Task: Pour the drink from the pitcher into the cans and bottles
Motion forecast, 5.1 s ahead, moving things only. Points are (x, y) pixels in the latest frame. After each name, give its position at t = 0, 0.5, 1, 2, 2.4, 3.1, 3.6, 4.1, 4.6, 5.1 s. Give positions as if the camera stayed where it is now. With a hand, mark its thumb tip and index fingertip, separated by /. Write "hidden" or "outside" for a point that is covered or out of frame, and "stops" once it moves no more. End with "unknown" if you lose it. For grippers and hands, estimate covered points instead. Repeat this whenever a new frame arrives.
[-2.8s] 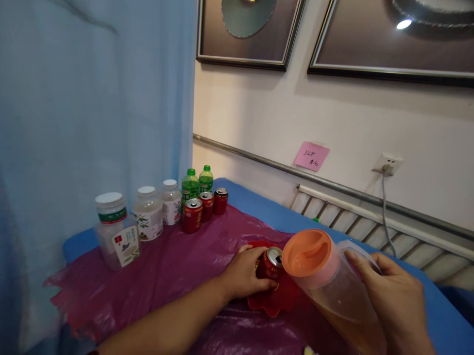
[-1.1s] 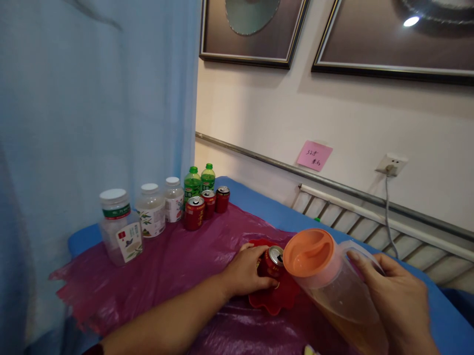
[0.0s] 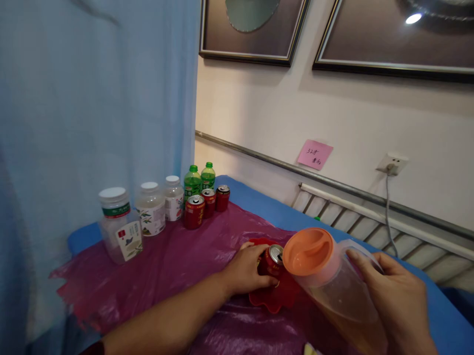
clear pitcher with orange lid: (337, 287) (338, 288) (337, 287) (336, 288) (336, 287) (333, 262) (332, 251) (340, 282) (349, 290) (347, 285)
red drink can: (273, 261) (273, 262) (272, 262) (272, 262) (272, 261) (272, 257) (272, 254) (272, 254) (269, 247) (270, 250)
right hand: (349, 250)/(359, 271) (350, 251)/(360, 271) (350, 251)/(362, 273) (351, 250)/(364, 273) (350, 251)/(364, 273) (376, 242)/(376, 265) (382, 235)/(382, 263) (399, 291)/(391, 311) (419, 314)/(392, 312) (430, 344)/outside

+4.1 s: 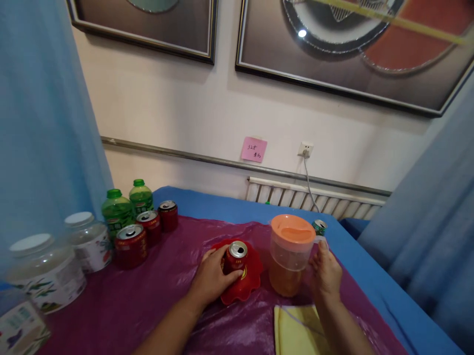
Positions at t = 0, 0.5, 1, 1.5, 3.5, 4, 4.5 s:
red drink can: (236, 258) (232, 254) (233, 256) (237, 255) (325, 230) (330, 239) (330, 239)
left hand: (237, 271)/(235, 247) (237, 265)/(231, 242) (236, 267)/(232, 244) (238, 268)/(231, 238) unknown
right hand: (320, 244)/(319, 258) (330, 253)/(320, 259) (336, 269)/(349, 266) (237, 273)/(249, 244) (318, 227)/(326, 224) (339, 286)/(336, 275) outside

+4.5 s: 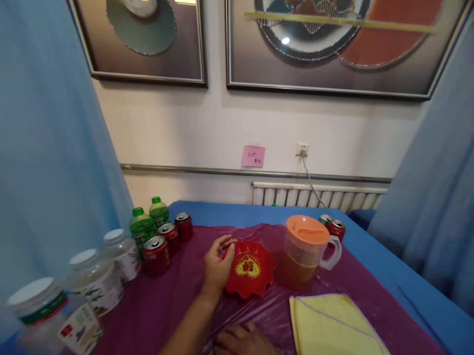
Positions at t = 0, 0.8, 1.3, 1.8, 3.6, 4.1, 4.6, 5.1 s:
clear pitcher with orange lid: (304, 251) (304, 251) (304, 251) (304, 251) hidden (289, 233) (283, 238) (283, 238)
red drink can: (156, 255) (156, 250) (176, 256) (197, 263) (242, 247) (248, 250) (249, 253) (250, 255)
left hand: (233, 244)/(231, 238) (172, 245)/(149, 238) unknown

